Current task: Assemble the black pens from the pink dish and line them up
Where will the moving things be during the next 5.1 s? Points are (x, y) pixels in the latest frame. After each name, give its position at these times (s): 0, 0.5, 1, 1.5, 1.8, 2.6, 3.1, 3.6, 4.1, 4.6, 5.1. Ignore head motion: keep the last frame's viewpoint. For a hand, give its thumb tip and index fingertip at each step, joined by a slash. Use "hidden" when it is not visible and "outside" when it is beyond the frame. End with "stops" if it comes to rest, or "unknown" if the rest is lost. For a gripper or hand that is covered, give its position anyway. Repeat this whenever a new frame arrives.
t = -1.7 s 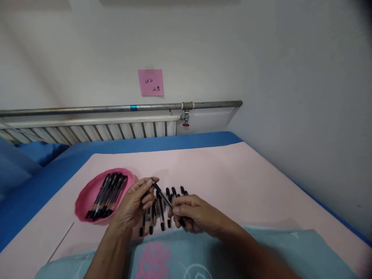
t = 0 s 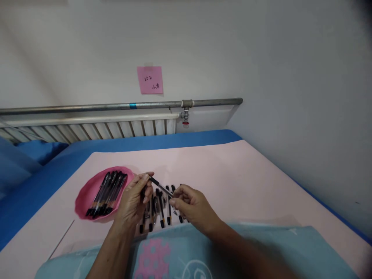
clear pen barrel with black grip: (165, 191) (164, 192) (168, 190) (167, 193) (194, 184) (192, 203) stops
clear and black pen cap: hidden hidden hidden hidden hidden hidden (163, 211) (164, 209) (170, 211) (163, 208) (166, 208)
thin black ink refill: hidden hidden hidden (148, 181) (143, 179) (158, 189) (186, 206) (196, 196) hidden hidden hidden
left hand: (150, 175)/(152, 173) (143, 173)/(144, 172) (152, 177)/(156, 174) (135, 172)/(136, 172) (129, 172)/(127, 174) (146, 177)/(147, 177) (174, 188)/(173, 188) (173, 195)/(174, 187) (178, 198)/(181, 188) (172, 193)/(173, 185) (172, 192)/(175, 186)
right hand: (171, 198)/(174, 200) (172, 200)/(175, 203) (173, 195)/(176, 199) (179, 198)/(179, 202) (201, 190)/(200, 196) (196, 203)/(195, 206) (186, 209)/(185, 211) (197, 202)/(195, 199) (184, 202)/(177, 200) (205, 202)/(203, 206) (204, 202)/(202, 207)

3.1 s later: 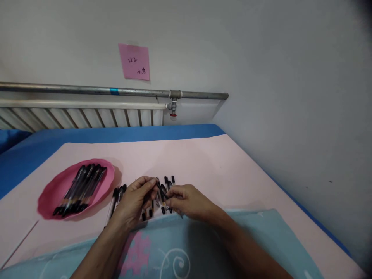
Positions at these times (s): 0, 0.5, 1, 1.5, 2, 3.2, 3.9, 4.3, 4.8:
clear and black pen cap: (144, 204) (146, 202) (152, 204) (145, 200) (148, 200) (178, 189) stops
thin black ink refill: (169, 198) (179, 187) hidden hidden hidden hidden hidden hidden hidden
left hand: (157, 181)/(156, 181) (156, 187)/(157, 179) (161, 190)/(164, 180) (155, 185)/(157, 178) (155, 185)/(158, 178) (96, 167)/(97, 165) (90, 177)/(79, 176) (87, 178)/(84, 179) (150, 177)/(151, 174)
right hand: (169, 201)/(167, 202) (180, 193)/(179, 190) (166, 194)/(160, 192) (188, 193)/(185, 197) (186, 192)/(185, 197) (184, 184)/(183, 187) (182, 181)/(182, 187) (181, 182)/(182, 189) (165, 195)/(159, 197)

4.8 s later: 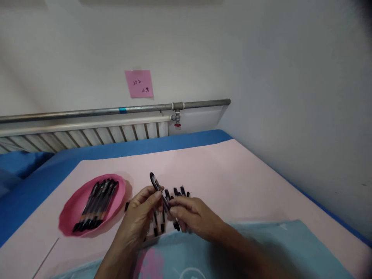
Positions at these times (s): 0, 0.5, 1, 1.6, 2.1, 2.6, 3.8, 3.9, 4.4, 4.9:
clear pen barrel with black grip: (167, 205) (167, 217) (170, 212) (171, 214) (170, 212) (167, 206) (225, 200) (226, 194) (230, 199) (213, 197)
clear and black pen cap: (155, 183) (133, 182) (126, 187) hidden hidden hidden hidden hidden hidden (187, 202)
left hand: (159, 191)/(159, 187) (139, 181)/(142, 179) (125, 182)/(127, 182) (154, 189)/(159, 186) (154, 187)/(157, 186) (150, 186)/(154, 185) (200, 177)/(196, 172) (204, 176)/(200, 171) (206, 173)/(201, 169) (198, 185)/(195, 177)
right hand: (174, 208)/(169, 211) (172, 220)/(172, 225) (173, 216)/(174, 220) (173, 213)/(170, 222) (171, 215)/(173, 220) (170, 213)/(172, 219) (225, 200)/(226, 211) (230, 202)/(233, 204) (232, 208)/(236, 209) (213, 200)/(215, 208)

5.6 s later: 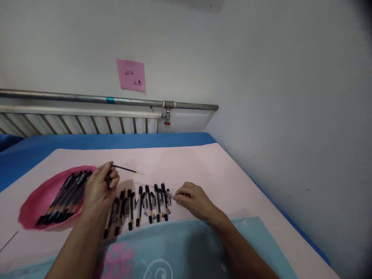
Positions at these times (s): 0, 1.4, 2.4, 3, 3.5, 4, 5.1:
clear and black pen cap: hidden (148, 206) (156, 204) (153, 201) (168, 191) (173, 193) hidden
thin black ink refill: (127, 170) (172, 191) hidden hidden hidden hidden hidden
left hand: (117, 165)/(115, 164) (157, 180)/(157, 178) (165, 193)/(168, 186) (160, 188)/(161, 182) (160, 182)/(161, 177) (87, 175)/(88, 173) (142, 175)/(141, 176)
right hand: (177, 194)/(175, 198) (171, 195)/(170, 197) (167, 202)/(163, 201) (179, 196)/(175, 199) (169, 198)/(169, 197) (176, 191)/(177, 196) (169, 195)/(165, 199)

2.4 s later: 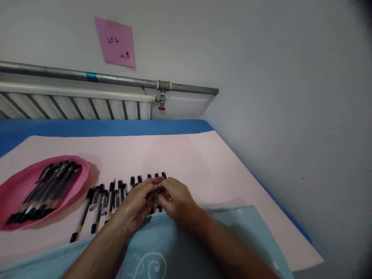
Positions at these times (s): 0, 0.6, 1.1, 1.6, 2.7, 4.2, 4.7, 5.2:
clear pen barrel with black grip: hidden hidden hidden hidden (138, 183) (155, 198) (155, 199) (156, 194)
clear and black pen cap: (149, 200) (145, 197) (162, 185) (167, 185) hidden (179, 186) stops
clear and black pen cap: hidden hidden hidden hidden (132, 157) (131, 191) (128, 190) (127, 190)
left hand: (159, 185)/(162, 178) (154, 180)/(155, 174) (153, 175)/(155, 169) (66, 167)/(68, 164) (131, 168)/(131, 168) (144, 172)/(146, 174) (140, 170)/(143, 170) (139, 170)/(142, 169)
right hand: (162, 195)/(157, 193) (175, 188)/(170, 190) (163, 191)/(164, 189) (171, 182)/(172, 187) (163, 188)/(159, 191) (154, 204)/(156, 205) (160, 199)/(153, 209) (156, 199)/(156, 206)

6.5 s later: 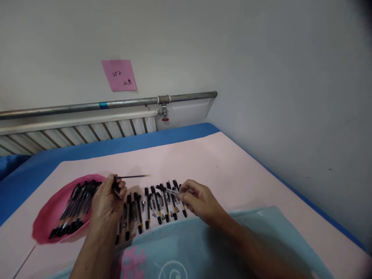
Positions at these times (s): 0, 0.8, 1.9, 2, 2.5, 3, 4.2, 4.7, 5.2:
clear pen barrel with black grip: (173, 192) (185, 190) (187, 196) stops
clear and black pen cap: (117, 192) (127, 194) (140, 202) (143, 202) (160, 212) (160, 209) (166, 204) (189, 186) (189, 190)
thin black ink refill: (133, 177) (146, 181) (190, 189) (190, 189) hidden hidden hidden hidden hidden
left hand: (117, 175)/(116, 177) (128, 177)/(128, 178) (148, 180)/(147, 179) (153, 182)/(151, 183) (170, 190)/(167, 194) (170, 189)/(171, 190) (168, 189)/(168, 184) (160, 183)/(160, 179) (138, 177)/(137, 175)
right hand: (180, 194)/(182, 196) (189, 192)/(190, 194) (194, 192)/(190, 194) (194, 192)/(191, 194) (179, 195)/(176, 193) (196, 193)/(192, 194) (181, 199)/(180, 204) (188, 190)/(188, 190) (192, 188)/(192, 191)

